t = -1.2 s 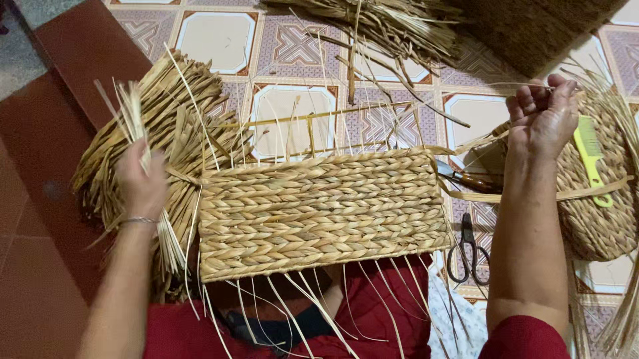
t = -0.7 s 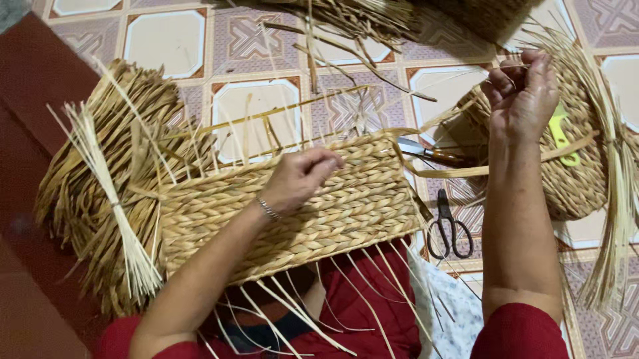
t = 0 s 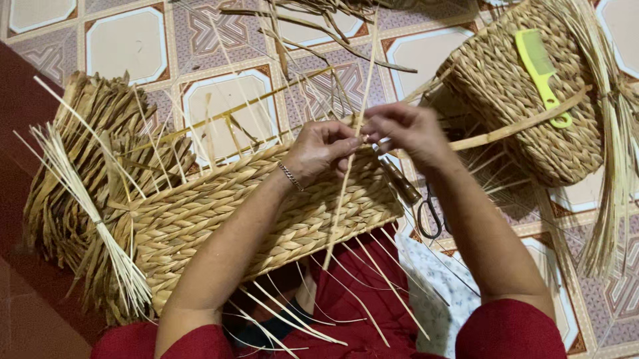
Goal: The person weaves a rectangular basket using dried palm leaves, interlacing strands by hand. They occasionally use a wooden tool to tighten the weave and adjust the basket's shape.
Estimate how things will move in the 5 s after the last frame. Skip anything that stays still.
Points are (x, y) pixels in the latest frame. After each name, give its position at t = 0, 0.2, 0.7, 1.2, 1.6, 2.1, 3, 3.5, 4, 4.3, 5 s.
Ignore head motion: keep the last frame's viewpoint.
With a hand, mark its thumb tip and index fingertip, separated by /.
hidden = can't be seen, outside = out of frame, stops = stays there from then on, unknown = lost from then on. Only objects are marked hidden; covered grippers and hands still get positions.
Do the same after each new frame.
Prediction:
partly woven rectangular basket on wire frame: (265, 221) (265, 221) (259, 221) (266, 216) (266, 218) (262, 219) (264, 209) (264, 210) (264, 212) (264, 209) (264, 206)
single thin white stick: (353, 150) (372, 156) (491, 108) (472, 155) hidden hidden (332, 79) (334, 70) (332, 72) (335, 77) hidden
long dried leaf strand: (494, 136) (494, 136) (470, 147) (356, 38) (401, 50) (460, 51) (400, 72) (337, 62) (328, 89) (321, 119) (233, 201)
short dried leaf strand: (419, 93) (419, 93) (419, 93) (419, 93) (419, 93) (409, 97) (278, 135) (323, 160) (323, 160) (323, 160) (306, 138)
left hand: (356, 141)/(357, 144) (368, 140)/(369, 145) (384, 147)/(379, 146) (355, 64)/(350, 66) (414, 84)/(422, 27) (370, 118)/(363, 110) (314, 134)/(333, 138) (331, 103)/(327, 93) (325, 107)/(317, 93) (321, 137)/(331, 134) (278, 179)/(288, 184)
right hand: (379, 118)/(375, 113) (383, 123)/(381, 123) (487, 118)/(485, 114) (475, 168)/(467, 164) (370, 142)/(366, 136) (360, 139)/(354, 140) (357, 114)/(358, 121) (352, 94)/(345, 113) (344, 104)/(350, 108) (343, 98)/(356, 94) (345, 118)/(337, 112)

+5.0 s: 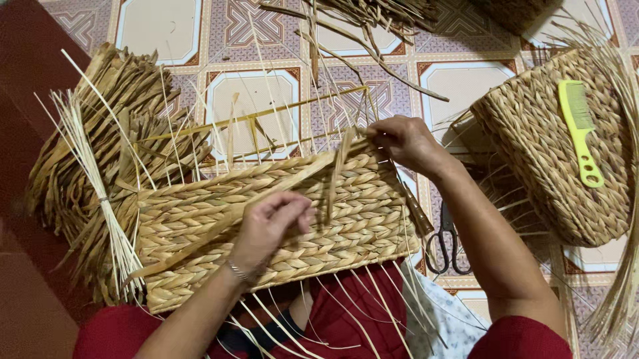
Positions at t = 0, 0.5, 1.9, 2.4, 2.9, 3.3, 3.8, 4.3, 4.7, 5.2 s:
partly woven rectangular basket on wire frame: (278, 221) (279, 223) (277, 220) (276, 213) (275, 192) (274, 192) (276, 194) (269, 217) stops
long dried leaf strand: (245, 207) (216, 237) (216, 237) (223, 152) (259, 60) (264, 61) (271, 64) (223, 92) (256, 180) (244, 180)
short dried leaf strand: (337, 168) (330, 117) hidden hidden hidden hidden hidden (315, 180) stops
left hand: (297, 197)/(306, 203) (360, 129)/(358, 131) (286, 169)/(276, 159) (297, 130)/(300, 115) (346, 100)/(331, 110) (343, 95)/(334, 110) (336, 83)/(338, 99) (318, 132)/(311, 110) (300, 163)/(299, 168) (259, 186)/(240, 176)
right hand: (372, 143)/(365, 134) (376, 128)/(372, 128) (363, 127)/(369, 105) (361, 135)/(359, 128) (369, 111)/(368, 107) (370, 109)/(369, 106) (371, 107)/(367, 101) (357, 127)/(355, 128) (353, 121)/(355, 119) (345, 126)/(342, 116)

